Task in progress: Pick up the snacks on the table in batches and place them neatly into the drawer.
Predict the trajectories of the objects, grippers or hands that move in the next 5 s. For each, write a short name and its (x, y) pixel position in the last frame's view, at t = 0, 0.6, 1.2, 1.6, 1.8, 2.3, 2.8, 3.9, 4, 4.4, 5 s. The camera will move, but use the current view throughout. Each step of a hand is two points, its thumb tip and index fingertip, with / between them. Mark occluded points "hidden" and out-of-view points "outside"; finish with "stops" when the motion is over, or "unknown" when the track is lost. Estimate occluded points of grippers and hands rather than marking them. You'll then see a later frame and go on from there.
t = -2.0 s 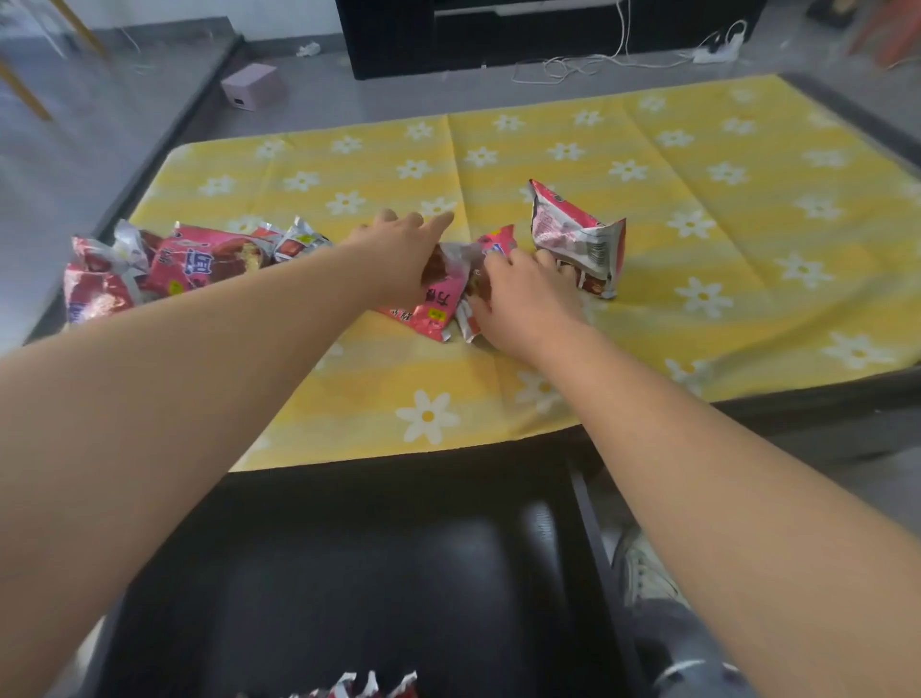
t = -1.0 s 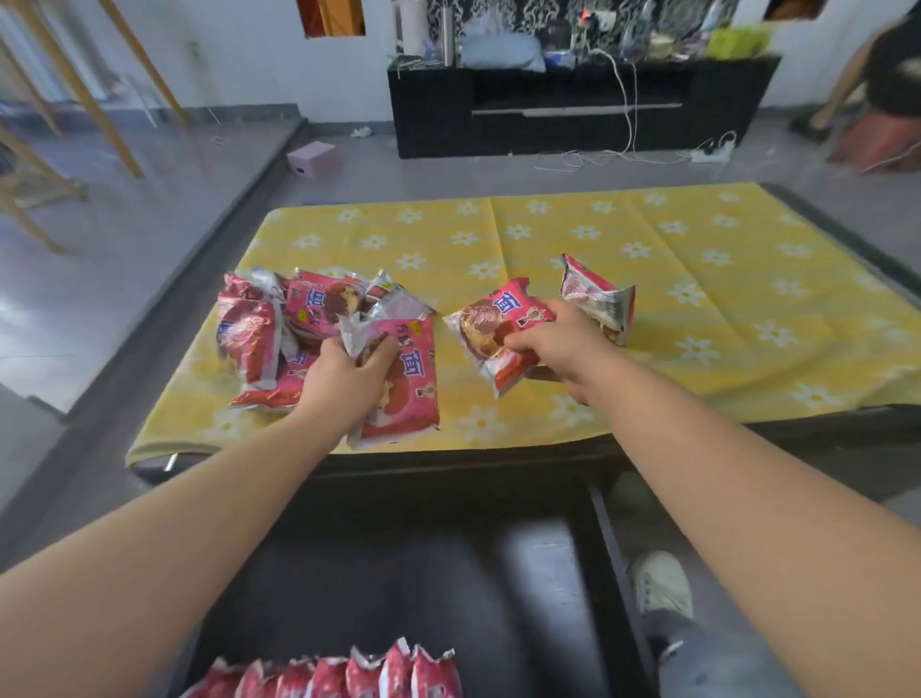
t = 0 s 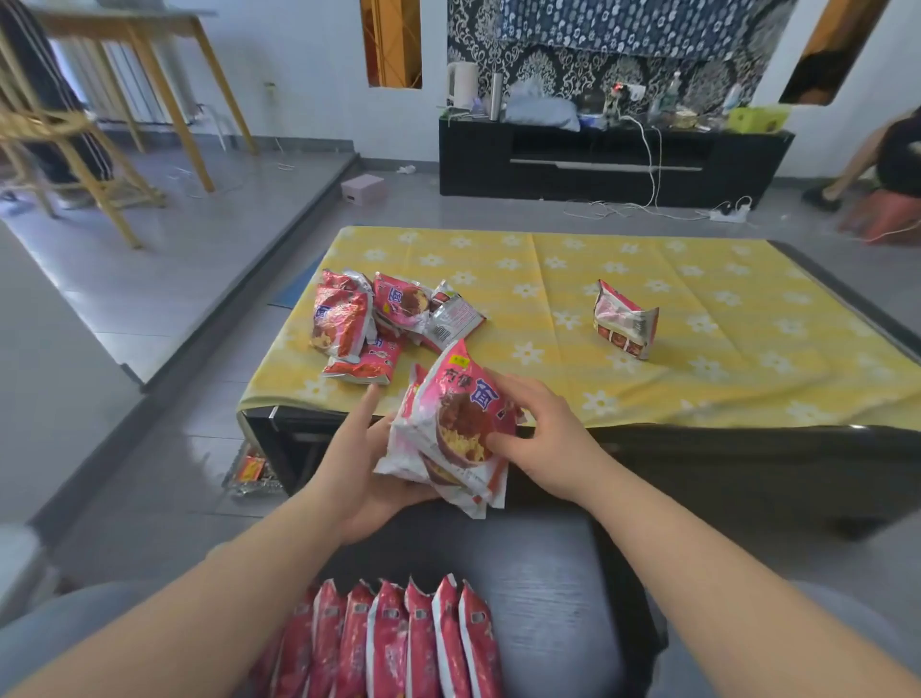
pink snack packet: (409, 429) (421, 468) (358, 491) (327, 527) (315, 542) (286, 558) (282, 562) (301, 516) stops
pink snack packet: (460, 425) (450, 467) (380, 488) (347, 516) (337, 518) (312, 530) (310, 535) (332, 511) stops
pink snack packet: (364, 361) (364, 361) (364, 361) (364, 361) (364, 361) (364, 361) (364, 361) (364, 361) (364, 361) (364, 361) (387, 356)
left hand: (385, 383)/(448, 410) (429, 434)/(432, 437) (372, 479)/(372, 476) (346, 509)/(335, 495) (325, 507)/(323, 493) (307, 511)/(315, 498) (309, 509)/(322, 470) (423, 392)/(418, 353) (413, 380)/(411, 343) (383, 375)/(376, 336) (373, 371)/(380, 345)
right hand: (492, 435)/(481, 365) (461, 466)/(462, 429) (392, 489)/(391, 459) (352, 525)/(360, 494) (333, 510)/(343, 497) (310, 542)/(320, 510) (318, 542)/(333, 503) (455, 402)/(454, 361) (451, 384)/(452, 346) (428, 350)/(446, 304) (469, 345)/(460, 317)

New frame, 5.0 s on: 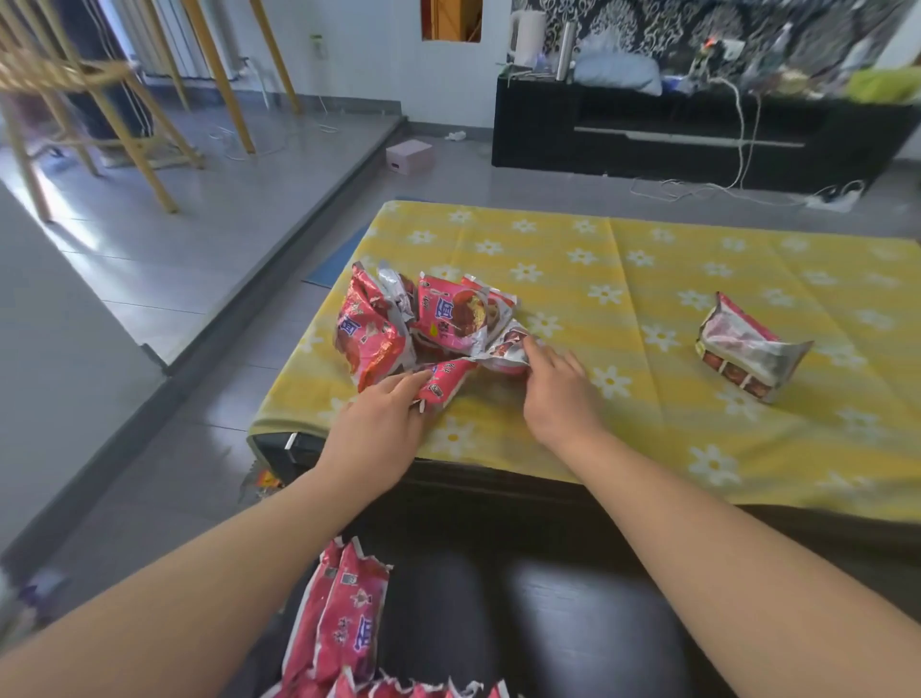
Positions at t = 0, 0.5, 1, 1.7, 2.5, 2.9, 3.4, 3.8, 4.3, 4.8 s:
pink snack packet: (435, 384) (437, 432) (478, 476) (477, 482) (505, 548) (472, 501) (492, 495) (471, 525) (435, 601) (378, 620)
pink snack packet: (507, 347) (550, 391) (544, 492) (579, 528) (548, 549) (516, 511) (539, 521) (506, 521) (463, 571) (414, 601)
left hand: (416, 404)/(426, 368) (400, 409)/(434, 399) (408, 442)/(498, 464) (485, 505)/(485, 471) (593, 625)/(517, 469) (524, 554)/(472, 453) (502, 496)/(502, 463) (464, 512)/(464, 481) (453, 573)/(445, 537) (386, 582)/(408, 522)
right hand: (541, 372)/(529, 333) (613, 384)/(583, 380) (616, 429)/(559, 444) (610, 413)/(607, 460) (570, 439)/(535, 473) (552, 463)/(532, 529) (578, 457)/(492, 479) (498, 510)/(481, 499) (453, 581)/(461, 543) (396, 608)/(424, 563)

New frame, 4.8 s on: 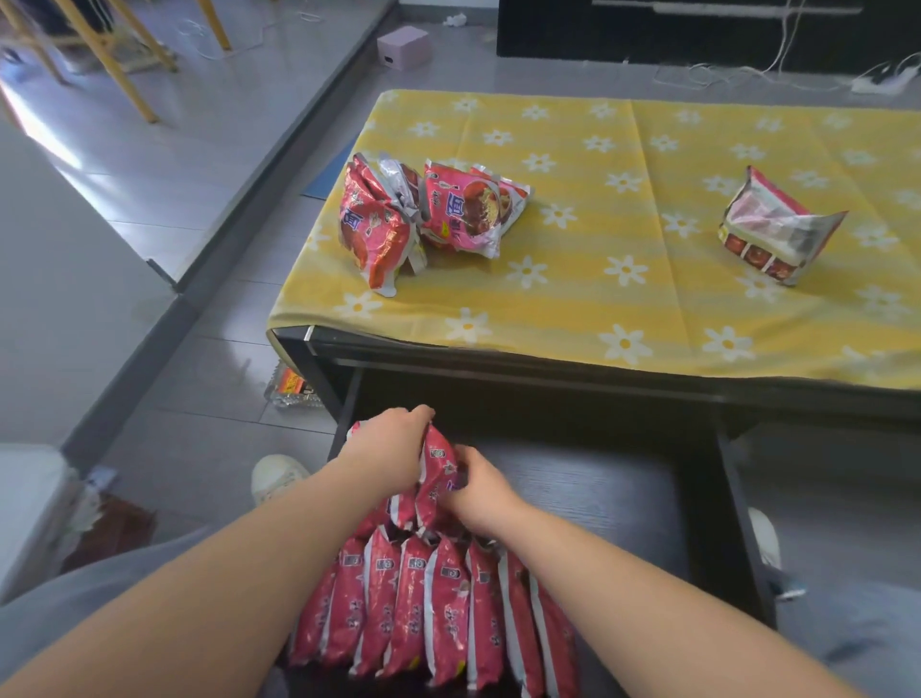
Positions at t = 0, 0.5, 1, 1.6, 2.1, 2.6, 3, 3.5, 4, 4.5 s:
pink snack packet: (404, 496) (395, 507) (398, 504) (400, 478) stops
pink snack packet: (776, 227) (776, 227) (776, 227) (776, 227) (776, 227) (762, 222) (628, 228) (520, 245) (498, 268) (497, 264)
pink snack packet: (374, 230) (374, 230) (374, 230) (374, 230) (374, 230) (374, 230) (374, 230) (374, 230) (367, 192) (367, 220)
left hand: (411, 456)/(428, 407) (405, 465)/(405, 393) (421, 468)/(412, 395) (513, 382)/(510, 308) (651, 271)/(628, 202) (650, 254)/(633, 207) (629, 183)/(607, 223) (496, 226)/(486, 219) (413, 212)/(393, 185) (385, 250)/(349, 208)
right hand: (422, 477)/(444, 444) (383, 493)/(423, 422) (389, 498)/(434, 420) (541, 383)/(543, 315) (739, 231)/(769, 179) (790, 245)/(802, 212) (676, 218)/(659, 175) (575, 259)/(553, 248) (506, 249)/(524, 247) (514, 246)/(510, 262)

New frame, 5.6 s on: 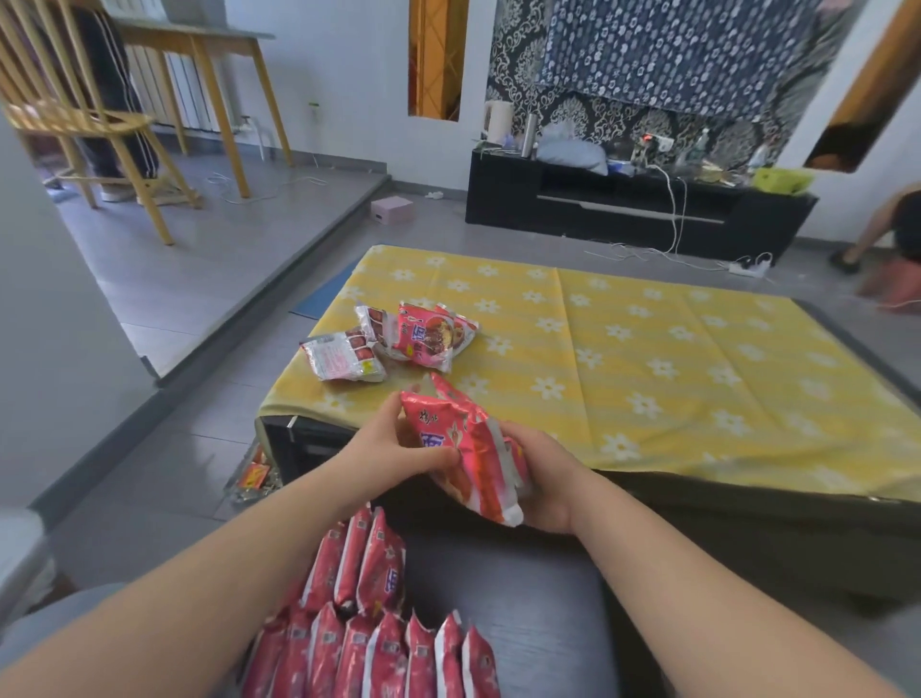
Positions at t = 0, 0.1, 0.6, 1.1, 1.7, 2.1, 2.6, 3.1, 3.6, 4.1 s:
pink snack packet: (489, 439) (492, 439) (498, 434) (468, 489) (438, 551) (428, 565) (416, 588) (419, 577) (429, 586) (429, 586)
pink snack packet: (460, 453) (468, 461) (430, 434) (431, 483) (411, 544) (402, 571) (394, 580) (398, 570) (397, 580) (397, 580)
left hand: (465, 458)/(434, 402) (468, 464)/(442, 423) (433, 439)/(413, 444) (450, 483)/(439, 471) (436, 538)/(417, 523) (402, 528)/(398, 492) (407, 568)/(394, 514) (402, 569)/(388, 513) (414, 538)/(404, 478) (426, 451)/(413, 406)
right hand: (473, 419)/(446, 444) (479, 421)/(456, 446) (510, 424)/(494, 436) (470, 472)/(473, 482) (443, 541)/(444, 545) (422, 549)/(443, 523) (407, 602)/(407, 550) (397, 582)/(429, 523) (428, 543)/(440, 490) (438, 441)/(439, 400)

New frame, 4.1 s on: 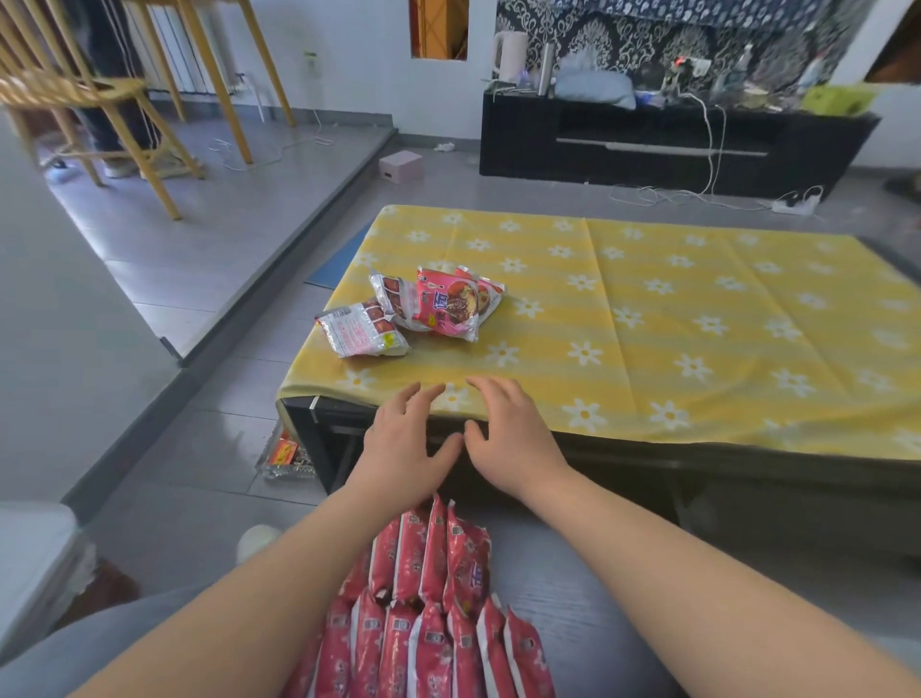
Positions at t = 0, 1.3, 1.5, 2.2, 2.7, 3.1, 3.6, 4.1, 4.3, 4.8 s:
pink snack packet: (363, 330) (360, 332) (375, 343) (473, 451) (448, 426) (521, 432) (485, 470) (488, 516) (496, 528) (493, 562)
pink snack packet: (449, 304) (433, 308) (429, 338) (536, 430) (551, 406) (559, 425) (517, 434) (508, 491) (522, 513) (521, 559)
left hand: (458, 432)/(440, 382) (363, 340)/(359, 332) (377, 350)/(371, 329) (488, 426)/(454, 404) (435, 400)/(435, 406) (504, 433)/(509, 429) (471, 482)/(505, 436) (499, 505)/(471, 464) (509, 505)/(493, 480) (496, 523)/(491, 506)
right hand: (470, 419)/(468, 375) (447, 311)/(433, 308) (453, 323)/(433, 317) (509, 404)/(495, 404) (556, 392)/(544, 370) (538, 415)/(522, 413) (496, 456)/(509, 423) (492, 524)/(508, 483) (509, 507)/(527, 473) (507, 586)/(523, 527)

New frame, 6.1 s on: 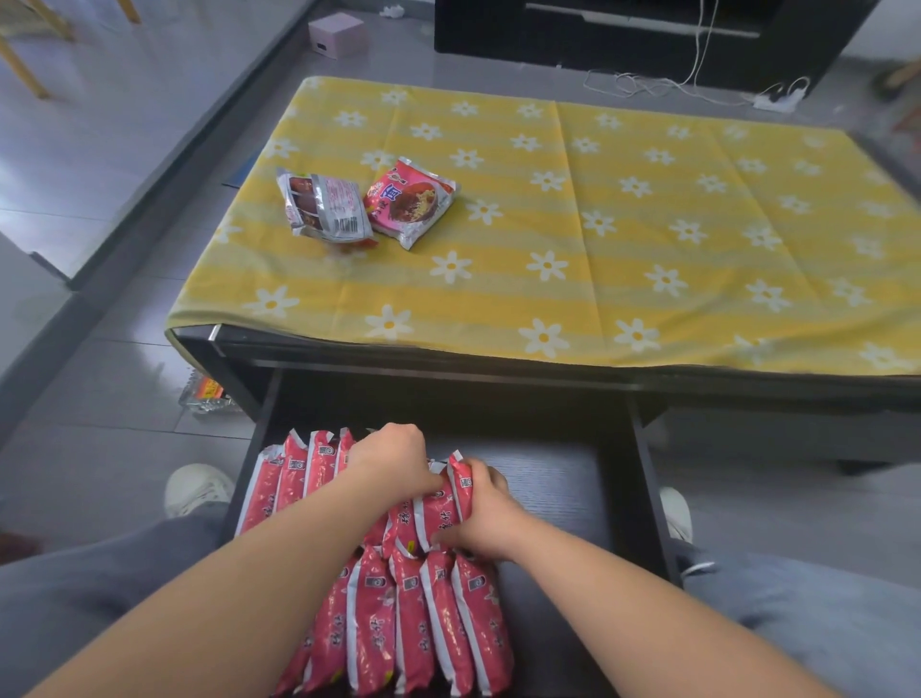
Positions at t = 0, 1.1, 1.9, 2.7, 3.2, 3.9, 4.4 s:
pink snack packet: (433, 507) (434, 486) (435, 498) (440, 476) (442, 474) (449, 490) (449, 490)
pink snack packet: (460, 489) (460, 495) (462, 525) (461, 496) (461, 494) (469, 513) hidden
left hand: (439, 474)/(414, 478) (408, 413)/(400, 403) (397, 470)/(359, 445) (388, 463)/(356, 417) (390, 451)/(359, 401) (389, 342)/(369, 285) (318, 207)/(266, 184)
right hand: (427, 540)/(460, 454) (427, 524)/(466, 450) (408, 483)/(430, 454) (416, 492)/(477, 474) (424, 489)/(481, 446) (424, 327)/(448, 263) (386, 226)/(404, 178)

